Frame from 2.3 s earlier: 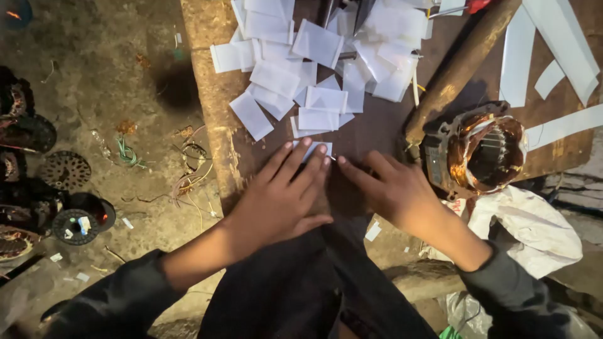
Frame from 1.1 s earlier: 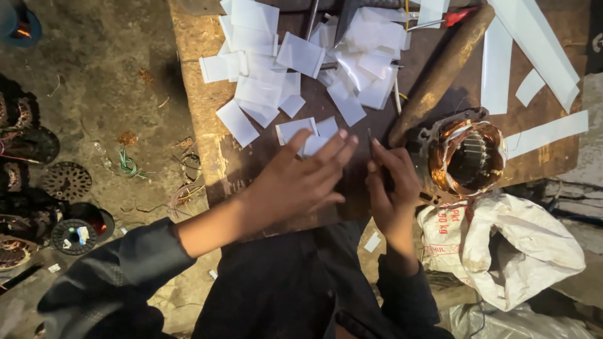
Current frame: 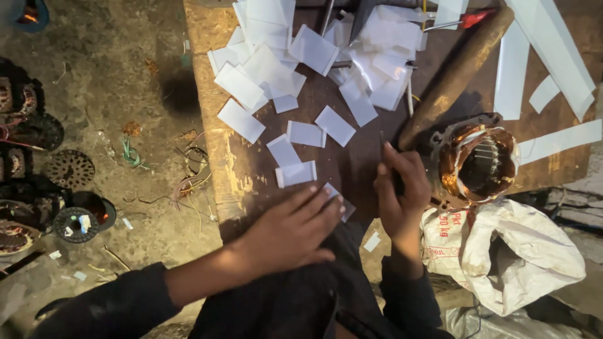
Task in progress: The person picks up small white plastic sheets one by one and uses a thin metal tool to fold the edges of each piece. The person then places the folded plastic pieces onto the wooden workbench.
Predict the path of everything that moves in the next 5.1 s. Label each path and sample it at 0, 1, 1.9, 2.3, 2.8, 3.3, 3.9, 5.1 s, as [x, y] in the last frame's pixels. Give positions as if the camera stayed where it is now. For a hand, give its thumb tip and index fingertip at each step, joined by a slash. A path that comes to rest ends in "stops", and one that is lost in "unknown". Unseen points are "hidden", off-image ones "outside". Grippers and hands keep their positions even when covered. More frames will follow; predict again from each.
thin metal tool with red handle: [383, 138] [348, 149] [319, 157] [319, 137] [334, 143] [324, 153] [339, 136] [347, 156]
small white plastic sheet: [336, 202] [298, 160] [288, 154] [289, 157] [293, 158] [296, 158] [311, 207] [298, 159]
left hand: [336, 256]/[335, 202] [306, 208]/[295, 163] [323, 200]/[306, 158] [321, 219]/[305, 162] [308, 172]/[312, 157] [300, 198]/[310, 167] [329, 249]/[336, 242] [319, 201]/[312, 158]
right hand: [383, 166]/[386, 146] [357, 170]/[354, 150] [351, 176]/[326, 156] [346, 163]/[327, 136] [357, 166]/[344, 145] [356, 195]/[332, 153] [357, 163]/[348, 139] [362, 179]/[358, 159]

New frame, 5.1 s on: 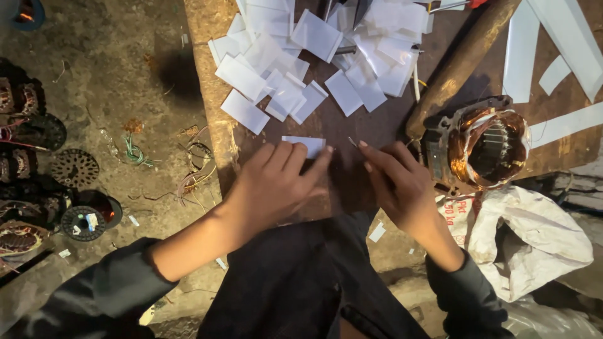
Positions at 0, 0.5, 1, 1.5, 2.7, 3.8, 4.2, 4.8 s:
thin metal tool with red handle: [353, 142] [325, 152] [322, 150] [334, 140] [329, 137] [388, 179] [390, 176] [363, 126]
small white plastic sheet: [303, 147] [302, 147] [301, 146] hidden [311, 137] [259, 61] [264, 56] [264, 56]
small white plastic sheet: [344, 92] [344, 92] [344, 92] [344, 92] [344, 92] [344, 92] [337, 103] [319, 133]
left hand: [326, 189]/[318, 145] [313, 185]/[308, 148] [322, 206]/[309, 155] [319, 199]/[324, 189] [305, 178]/[319, 141] [307, 110]/[305, 97] [346, 163]/[345, 121] [334, 183]/[332, 139]
right hand: [370, 165]/[365, 144] [364, 184]/[332, 152] [361, 182]/[330, 147] [361, 164]/[344, 143] [364, 170]/[338, 138] [396, 148]/[405, 124] [398, 148]/[405, 125] [375, 150]/[373, 130]

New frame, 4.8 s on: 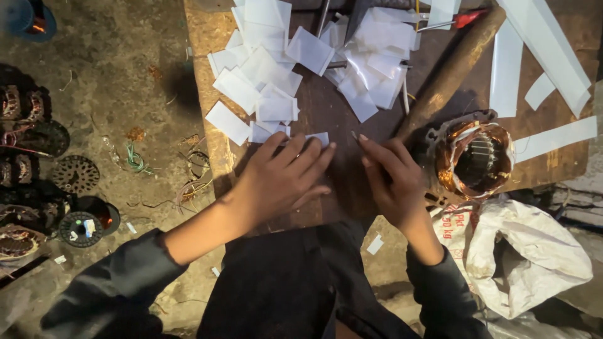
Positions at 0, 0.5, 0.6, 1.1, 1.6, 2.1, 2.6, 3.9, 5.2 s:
thin metal tool with red handle: [355, 135] [361, 134] [364, 133] [374, 135] [362, 138] [350, 134] [337, 142] [348, 129] [355, 149]
small white plastic sheet: [314, 141] [316, 121] [302, 83] [288, 75] stops
small white plastic sheet: [358, 100] [358, 100] [358, 100] [354, 126] [309, 147] [307, 143] [308, 142] hidden [320, 127]
left hand: [328, 189]/[326, 147] [321, 155]/[329, 141] [311, 116]/[317, 108] [353, 176]/[352, 121] [316, 196]/[306, 149] [336, 194]/[324, 152] [334, 187]/[327, 146] [323, 188]/[343, 163] [315, 162]/[332, 137]
right hand: [367, 158]/[365, 138] [371, 155]/[371, 137] [372, 156]/[373, 137] [379, 157]/[380, 138] [370, 157]/[371, 139] [363, 156]/[358, 135] [363, 165]/[345, 143] [366, 157]/[357, 134] [375, 175]/[362, 150]

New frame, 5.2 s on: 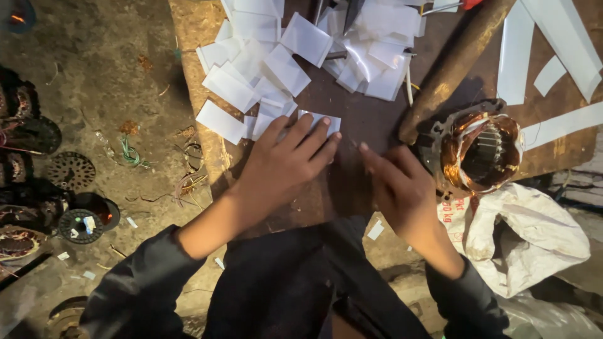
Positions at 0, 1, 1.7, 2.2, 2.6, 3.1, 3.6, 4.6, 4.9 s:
thin metal tool with red handle: [357, 145] [345, 128] [368, 126] [367, 124] [337, 153] [338, 138] [346, 144] [343, 144] [338, 144]
small white plastic sheet: [319, 123] [321, 141] [316, 155] [313, 146] stops
left hand: [315, 160]/[332, 133] [340, 204]/[333, 178] [309, 144]/[306, 131] [326, 184]/[325, 152] [326, 186]/[325, 156] [331, 219]/[327, 165] [326, 201]/[334, 189] [325, 201]/[324, 158] [330, 202]/[325, 157]
right hand: [378, 172]/[364, 146] [369, 159]/[353, 130] [376, 151]/[374, 129] [376, 148]/[374, 128] [367, 180]/[347, 153] [364, 177]/[348, 140] [364, 168]/[357, 148] [369, 179]/[356, 146] [365, 180]/[347, 144]

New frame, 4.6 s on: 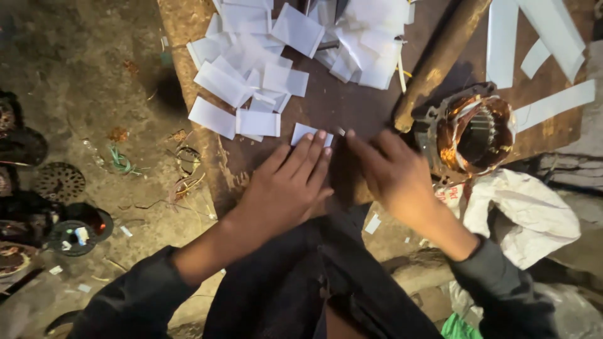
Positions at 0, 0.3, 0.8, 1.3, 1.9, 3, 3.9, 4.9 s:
thin metal tool with red handle: [341, 132] [336, 133] [406, 132] [391, 185] [392, 184] [335, 147] [335, 128] [328, 150]
small white plastic sheet: [312, 137] [311, 137] [288, 102] stops
small white plastic sheet: hidden hidden [360, 63] [310, 147] [328, 171] [307, 140] [321, 143] [305, 150]
left hand: [327, 190]/[323, 147] [331, 191]/[324, 146] [368, 136]/[373, 87] [316, 192]/[336, 162] [293, 181]/[332, 151] [327, 182]/[321, 150] [315, 172]/[321, 150] [322, 195]/[320, 165]
right hand: [369, 166]/[354, 132] [365, 167]/[345, 132] [403, 164]/[414, 138] [407, 162]/[419, 142] [406, 161]/[417, 140] [367, 173]/[346, 144] [360, 154]/[344, 128] [363, 182]/[338, 147]

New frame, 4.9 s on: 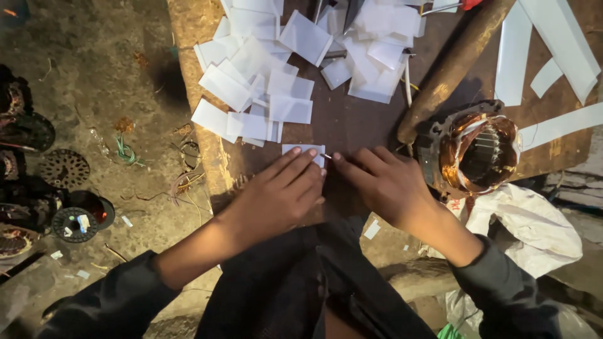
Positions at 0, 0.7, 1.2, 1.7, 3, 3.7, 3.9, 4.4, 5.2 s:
thin metal tool with red handle: [327, 156] [329, 139] [353, 142] [352, 147] [333, 157] [348, 146] [359, 139] [347, 147] [335, 166]
small white plastic sheet: [303, 155] [301, 150] [341, 162] [317, 158] [312, 154] [338, 149] [319, 145] [317, 147] [316, 154]
left hand: [318, 202]/[318, 171] [304, 189]/[318, 169] [307, 194]/[325, 185] [319, 201]/[341, 167] [323, 200]/[323, 160] [325, 162]/[328, 151] [314, 157]/[336, 133] [321, 182]/[325, 161] [310, 194]/[326, 164]
right hand: [360, 190]/[337, 155] [357, 176]/[339, 138] [368, 166]/[362, 144] [366, 170]/[362, 149] [355, 198]/[343, 157] [365, 169]/[356, 145] [372, 166]/[367, 142] [372, 171]/[359, 149] [362, 204]/[343, 164]

